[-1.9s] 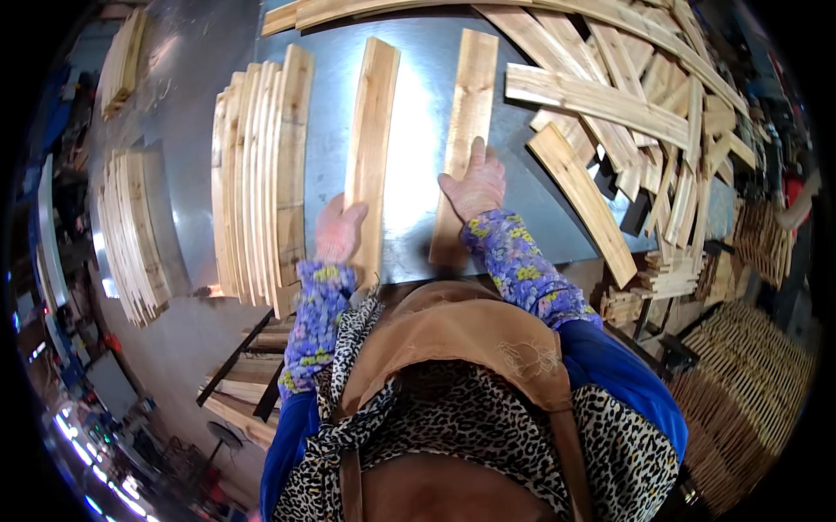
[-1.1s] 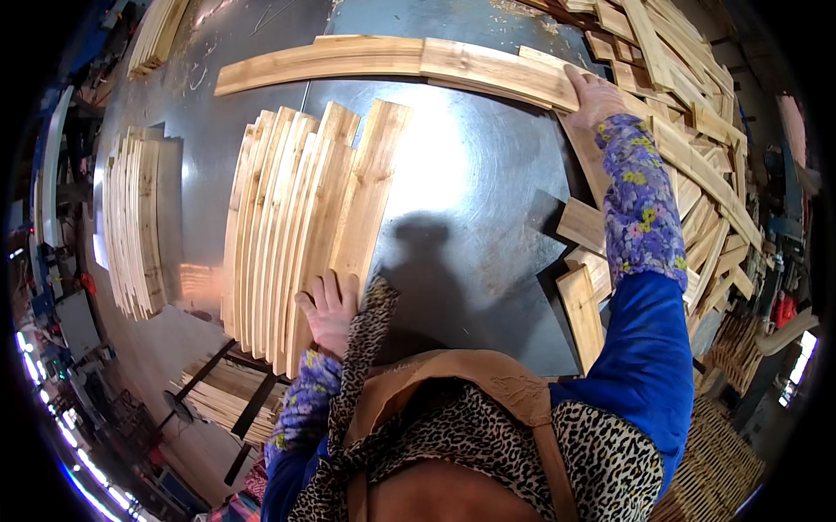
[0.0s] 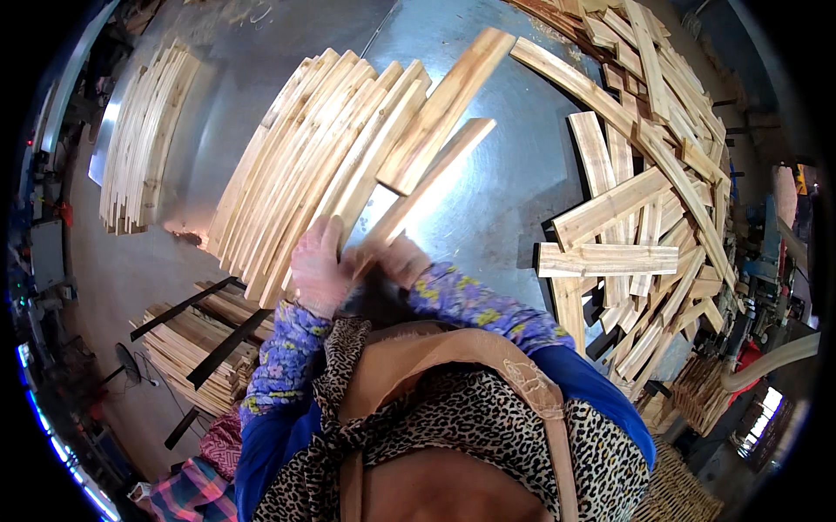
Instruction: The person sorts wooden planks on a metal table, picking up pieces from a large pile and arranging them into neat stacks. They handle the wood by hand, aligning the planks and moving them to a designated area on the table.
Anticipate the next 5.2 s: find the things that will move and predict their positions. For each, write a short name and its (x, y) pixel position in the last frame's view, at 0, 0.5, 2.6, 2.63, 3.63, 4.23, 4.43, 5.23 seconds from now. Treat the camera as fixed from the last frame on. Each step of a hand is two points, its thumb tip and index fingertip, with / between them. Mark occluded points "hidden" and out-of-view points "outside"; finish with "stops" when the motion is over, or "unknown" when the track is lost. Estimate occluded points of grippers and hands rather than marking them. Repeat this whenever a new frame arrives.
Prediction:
few wooden planks: (425, 189) (466, 174) hidden hidden hidden hidden hidden hidden
pair of tan planks: (447, 111) (464, 82) outside outside hidden hidden hidden hidden
bundle of wooden planks: hidden hidden (502, 85) (506, 87) (453, 190) (423, 191) (425, 192) (470, 184)
reddish wooden plank: hidden hidden hidden hidden (568, 165) (554, 138) (525, 159) (561, 157)
left hand: (350, 243)/(341, 221) (424, 169)/(423, 138) outside outside (406, 214)/(432, 215) (397, 198)/(439, 218) (403, 196)/(440, 211) (448, 194)/(483, 184)
right hand: (374, 244)/(380, 243) (422, 235)/(417, 221) (518, 114)/(517, 101) (524, 119)/(516, 110) (484, 242)/(463, 238) (506, 200)/(541, 182) (490, 198)/(522, 181) (480, 238)/(458, 217)

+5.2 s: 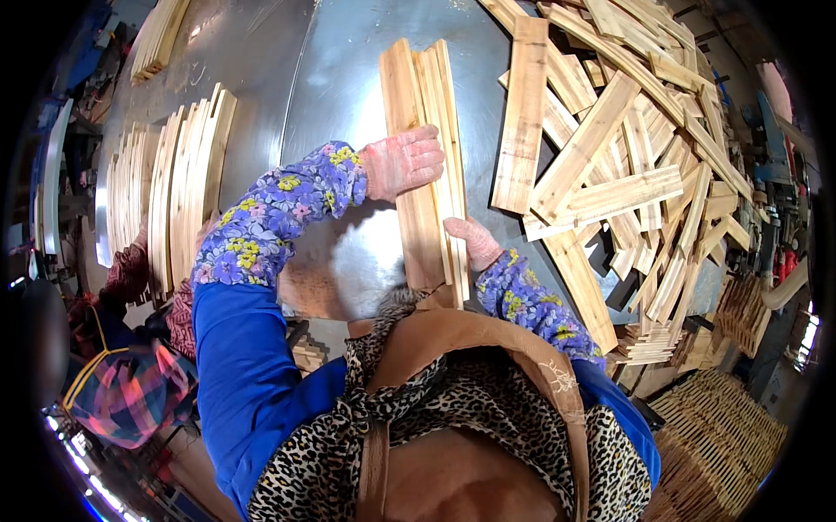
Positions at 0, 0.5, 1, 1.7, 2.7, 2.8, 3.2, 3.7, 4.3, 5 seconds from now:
bundle of wooden planks: (426, 170) (426, 152) (440, 165) (398, 138) (361, 146) (364, 153) (361, 176) (370, 178) (374, 134) (362, 164)
reddish wooden plank: (521, 115) (521, 115) (521, 115) (498, 107) (400, 127) (403, 126) (389, 159) hidden hidden hidden
tan wooden plank: hidden hidden hidden (517, 48) (460, 73) (473, 104) (419, 165) hidden hidden hidden
bunch of curved planks: hidden hidden hidden hidden (501, 13) (501, 13) (501, 13) (501, 13) (501, 13) (537, 28)
left hand: (404, 187)/(433, 167) (318, 157)/(280, 153) (325, 194)/(278, 175) (414, 217)/(379, 179) (391, 248)/(358, 206) (390, 247)/(357, 203) (382, 237)/(354, 188) (391, 227)/(357, 212) (403, 223)/(362, 187) (368, 216)/(344, 187)
right hand: (443, 221)/(424, 205) (444, 227)/(480, 191) (307, 287)/(311, 244) (486, 137)/(514, 114) (471, 116)/(467, 118) (483, 158)/(477, 159) (408, 217)/(395, 216) (419, 184)/(431, 185) (468, 101)/(480, 82) (540, 57)/(505, 38)

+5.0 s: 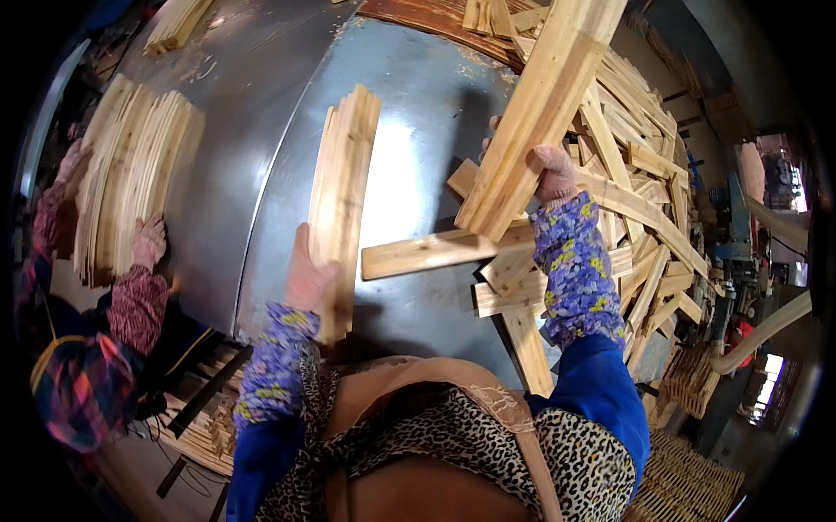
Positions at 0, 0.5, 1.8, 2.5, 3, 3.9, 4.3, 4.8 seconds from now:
bundle of wooden planks: (340, 209) (322, 258) (280, 247) stops
bunch of curved planks: (536, 117) (354, 247) (379, 187) (443, 192) hidden hidden hidden (432, 206)
yellowish wooden plank: hidden hidden hidden (250, 226) (218, 497) outside hidden hidden
left hand: (337, 261)/(318, 227) (296, 282)/(327, 269) (310, 248)/(280, 203) (236, 291)/(237, 298) (267, 501)/(266, 492) (346, 499)/(361, 520) (350, 507)/outside (315, 442)/(299, 442)
right hand: (531, 146)/(503, 119) (355, 270)/(355, 272) (468, 236)/(454, 211) (412, 180)/(420, 186) (313, 176)/(315, 193) (327, 187)/(343, 174) (336, 245)/(333, 227) (468, 238)/(466, 200)

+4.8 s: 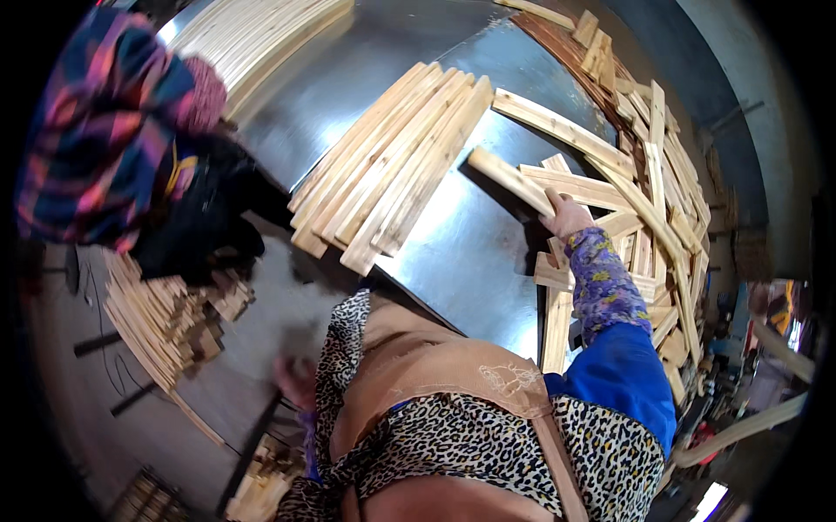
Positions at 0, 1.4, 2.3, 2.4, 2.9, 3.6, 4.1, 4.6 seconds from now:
bunch of curved planks: (520, 187) (572, 172) (463, 175) (453, 173) stops
curved yellow plank: hidden (569, 105) (466, 145) (430, 143) (401, 139) stops
yellow knotty plank: hidden hidden (641, 219) (638, 217) (574, 177) (396, 142) stops
bundle of pale planks: hidden hidden hidden hidden hidden (576, 185) (515, 183) (537, 200)
light wooden plank: hidden hidden hidden hidden hidden hidden (568, 185) (540, 204)
left hand: (304, 367)/(286, 360) (523, 105)/(514, 98) (461, 194)/(446, 184) (409, 176)/(397, 160) (504, 198)/(522, 168) (518, 211)/(511, 191) (509, 209)/(496, 216) (523, 201)/(529, 232)
right hand: (544, 217)/(550, 190) (595, 226)/(594, 224) (599, 242)/(612, 237) (619, 260)/(641, 251) (595, 222)/(583, 217) (586, 189)/(572, 195) (591, 216)/(593, 198) (570, 258)/(586, 229)

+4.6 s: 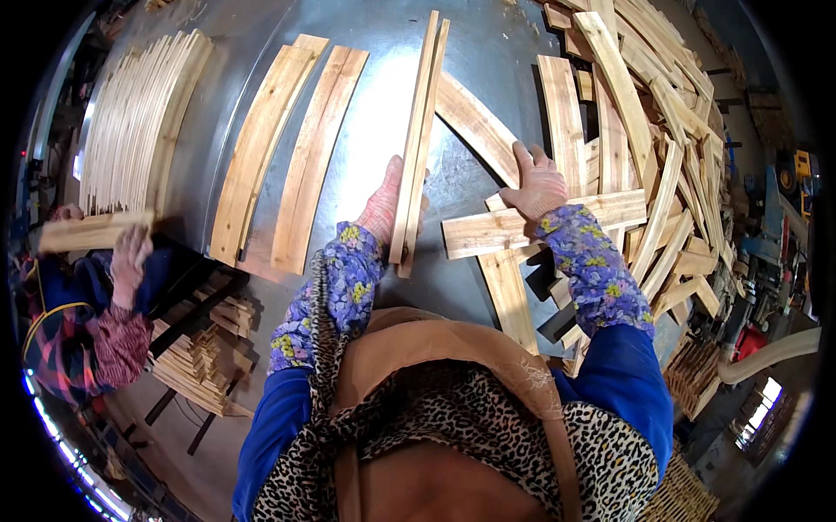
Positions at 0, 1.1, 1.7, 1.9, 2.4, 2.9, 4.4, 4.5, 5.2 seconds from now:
bundle of pale planks: (419, 144) (381, 182) (373, 181) (393, 191) (387, 198) (355, 201) (344, 188) stops
striped wooden plank: (563, 124) (563, 124) (569, 139) (562, 140) (412, 214) hidden hidden hidden hidden
golden wooden plank: (508, 298) (508, 298) (508, 298) (508, 298) (508, 298) (499, 283) (384, 186) (385, 185) (392, 202)
left hand: (393, 157)/(427, 184) (387, 225)/(334, 185) (367, 220)/(337, 183) (359, 206)/(404, 197) (371, 217)/(346, 198) (370, 239)/(317, 182) (379, 263)/(354, 219) (379, 262)/(354, 218) (345, 244)/(349, 219)
right hand: (503, 194)/(520, 149) (407, 171)/(406, 170) (530, 164)/(550, 148) (548, 165)/(570, 150) (406, 174)/(395, 175) (500, 329)/(528, 303) (385, 193)/(392, 187) (386, 192)/(392, 187) (391, 208)/(417, 177)

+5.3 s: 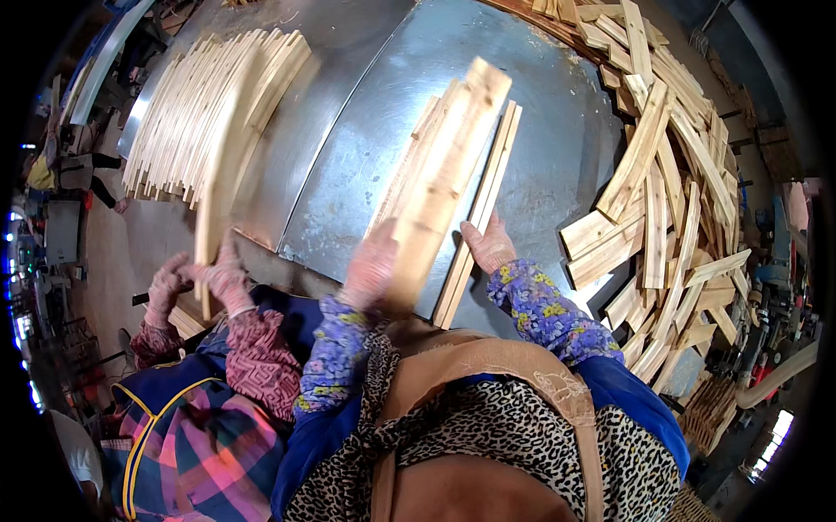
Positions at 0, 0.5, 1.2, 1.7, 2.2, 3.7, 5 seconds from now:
bundle of pale planks: (438, 202) (441, 168) (440, 170) (430, 153) stops
brown wooden plank: hidden (639, 143) (622, 186) (578, 205) (513, 161) (391, 202) (400, 208)
small bunch of planks: hidden hidden hidden hidden hidden (602, 268) (478, 218)
left hand: (393, 243)/(395, 226) (454, 237)/(441, 202) (460, 239)/(463, 218) (494, 192)/(511, 148) (464, 231)/(447, 211) (370, 245)/(344, 227) (482, 239)/(487, 230)
right hand: (461, 227)/(489, 207) (544, 179)/(568, 161) (608, 247)/(597, 224) (591, 275)/(570, 264) (657, 179)/(678, 167) (595, 302)/(635, 301) (532, 222)/(541, 212)

